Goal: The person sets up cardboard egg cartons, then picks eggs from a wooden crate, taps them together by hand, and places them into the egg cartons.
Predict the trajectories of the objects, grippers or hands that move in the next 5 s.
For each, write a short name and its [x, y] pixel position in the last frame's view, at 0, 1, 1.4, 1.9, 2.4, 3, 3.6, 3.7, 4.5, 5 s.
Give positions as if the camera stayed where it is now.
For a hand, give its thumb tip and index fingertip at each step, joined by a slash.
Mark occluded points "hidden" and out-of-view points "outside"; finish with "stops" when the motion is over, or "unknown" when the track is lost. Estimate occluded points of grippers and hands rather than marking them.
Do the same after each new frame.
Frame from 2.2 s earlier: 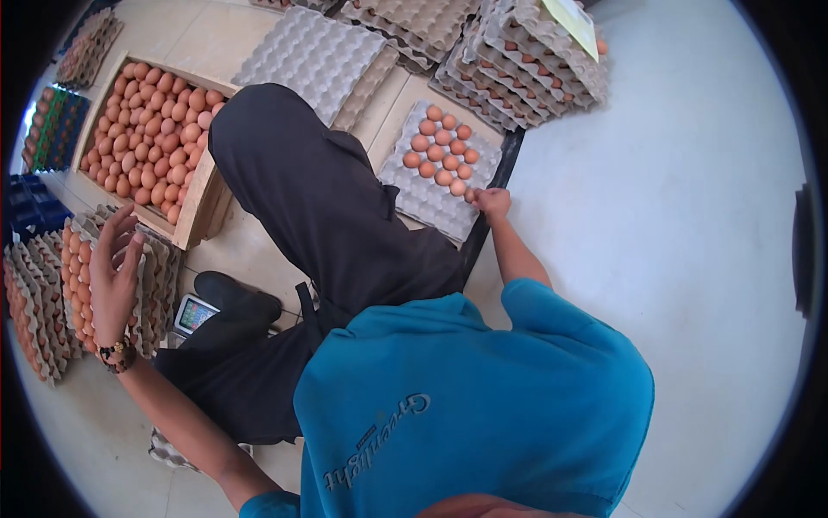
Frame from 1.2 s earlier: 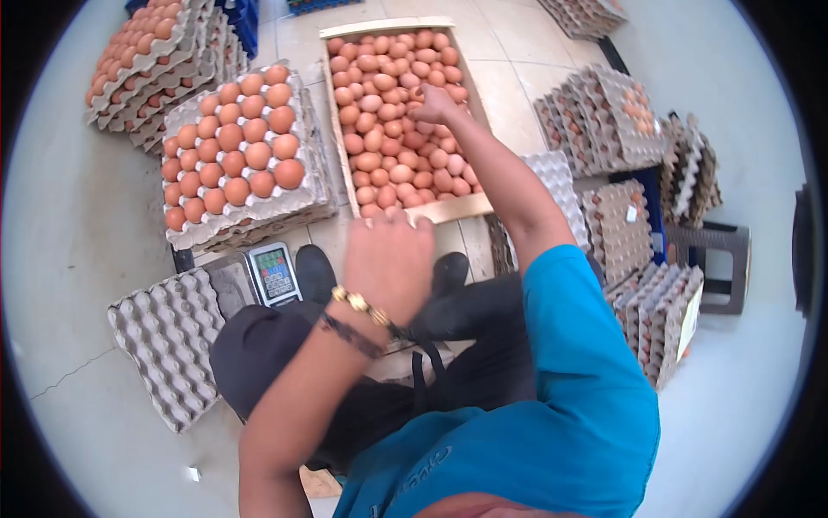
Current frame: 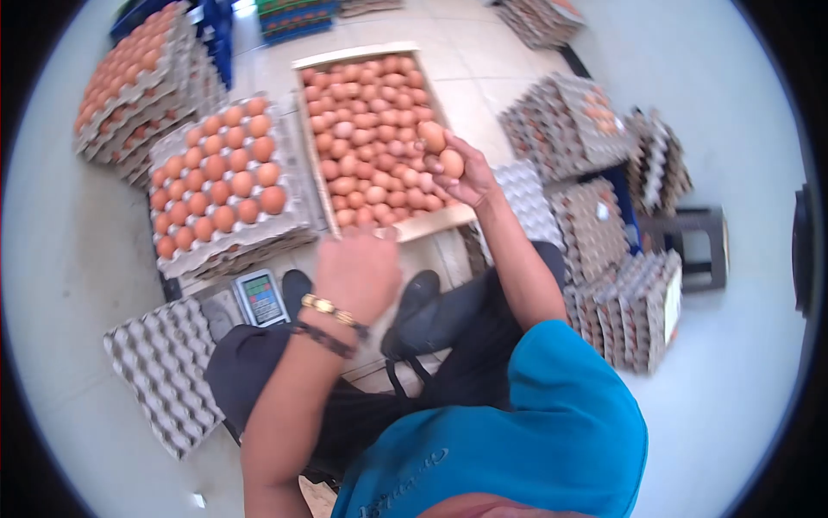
pair of brown eggs: [441, 149] [547, 401] [547, 401] [543, 391] stops
pair of brown eggs: hidden hidden hidden hidden hidden [303, 150] [512, 236] [609, 302] [548, 383] [554, 380]
left hand: [392, 269]/[380, 237] [392, 258]/[394, 230] [393, 259]/[394, 229] [392, 262]/[386, 229] [390, 258]/[366, 250] [359, 237]/[356, 230] [389, 245]/[375, 209] [391, 249]/[382, 209] [378, 250]/[378, 221] [379, 250]/[378, 219]
right hand: [448, 131]/[423, 131] [526, 392]/[526, 400] [532, 388]/[527, 388] [542, 362]/[542, 363] [391, 166]/[391, 146] [316, 148]/[311, 125] [496, 179]/[470, 154] [552, 219]/[530, 189] [516, 372]/[521, 371] [516, 368]/[524, 360]

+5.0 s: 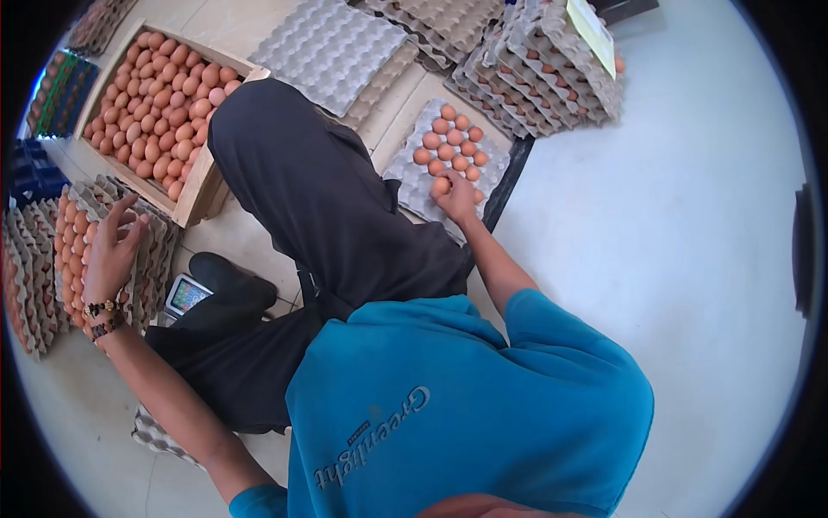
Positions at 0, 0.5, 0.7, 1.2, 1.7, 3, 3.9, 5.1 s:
pair of brown eggs: [441, 186] [413, 201] stops
brown egg: hidden hidden hidden hidden hidden [110, 136] [196, 202] [326, 309]
brown egg: hidden hidden hidden hidden hidden [98, 124] [163, 196] [291, 336]
brown egg: hidden hidden hidden hidden hidden hidden [181, 247] [335, 335]
brown egg: hidden hidden hidden hidden hidden hidden [218, 245] [365, 319]
left hand: [140, 220]/[132, 196] [137, 221]/[128, 198] [110, 232]/[99, 211] [99, 249]/[88, 238] [100, 262]/[83, 245] [108, 254]/[93, 238] [173, 206]/[173, 162] [323, 327]/[305, 296]
right hand: [434, 188]/[439, 174] [413, 101]/[408, 99] [213, 14]/[209, 13] [107, 151]/[98, 136] [106, 154]/[91, 146] [96, 137]/[90, 119] [187, 243]/[149, 185] [340, 339]/[323, 331]

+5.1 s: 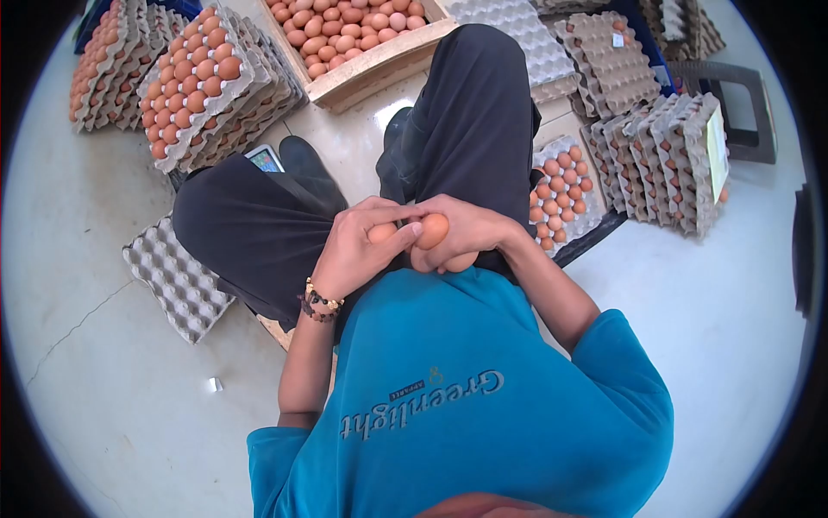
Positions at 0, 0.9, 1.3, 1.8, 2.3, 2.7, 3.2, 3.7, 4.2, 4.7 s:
brown egg: [431, 231] [225, 197] [116, 126] [145, 80] hidden hidden hidden hidden hidden hidden
brown egg: [383, 234] [235, 234] [185, 174] [151, 123] [133, 92] [282, 162] [340, 181] [332, 192] [347, 193] [340, 178]
brown egg: [422, 259] [389, 249] [365, 238] [344, 201] [349, 185] [361, 158] [373, 169] [352, 154] [467, 142] [594, 225]
brown egg: [458, 259] [406, 261] [359, 255] [321, 197] [329, 189] [382, 182] [408, 209] [415, 167] [488, 179] [562, 206]
left hand: [419, 244]/[420, 208] [188, 212]/[223, 166] [107, 133]/[115, 129] [147, 73]/[142, 82] [111, 91]/[131, 70] [303, 170]/[306, 146] [381, 185]/[375, 151] [326, 138]/[361, 159] [326, 134]/[389, 158] [329, 129]/[376, 142]
right hand: [424, 264]/[412, 249] [410, 224]/[399, 233] [401, 213]/[394, 229] [396, 196]/[387, 214] [395, 168]/[389, 197] [396, 148]/[363, 153] [396, 151]/[370, 175] [379, 167]/[376, 153] [463, 145]/[446, 142] [582, 221]/[591, 225]

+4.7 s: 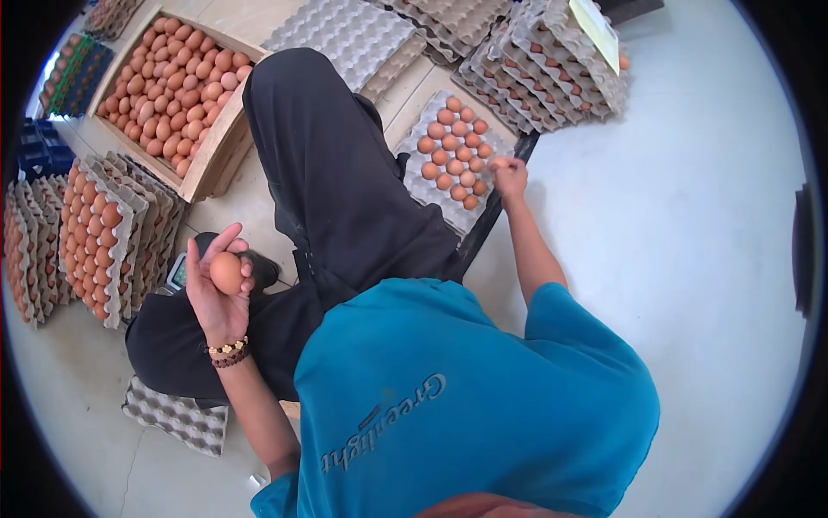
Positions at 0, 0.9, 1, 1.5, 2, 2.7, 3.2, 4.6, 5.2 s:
brown egg: [226, 272] [227, 264] [232, 263] [351, 224] [497, 158] [489, 137] hidden hidden hidden
brown egg: [424, 184] [499, 158] [498, 157] [498, 157] hidden hidden hidden hidden hidden
pair of brown eggs: hidden hidden hidden hidden hidden hidden hidden [30, 274] [50, 297]
left hand: [191, 241]/[235, 224] [194, 235]/[232, 218] [196, 237]/[236, 215] [278, 199]/[331, 165] [227, 225]/[246, 200] [54, 172]/[72, 150] [28, 228]/[37, 208] [43, 174]/[51, 165] unknown
right hand: [491, 164]/[502, 162] [506, 153]/[511, 153] [509, 141]/[511, 141] [349, 241]/[337, 206] [503, 136]/[508, 130] [495, 81]/[499, 77] [171, 138]/[167, 121] [40, 214]/[40, 216] [55, 277]/[52, 268]

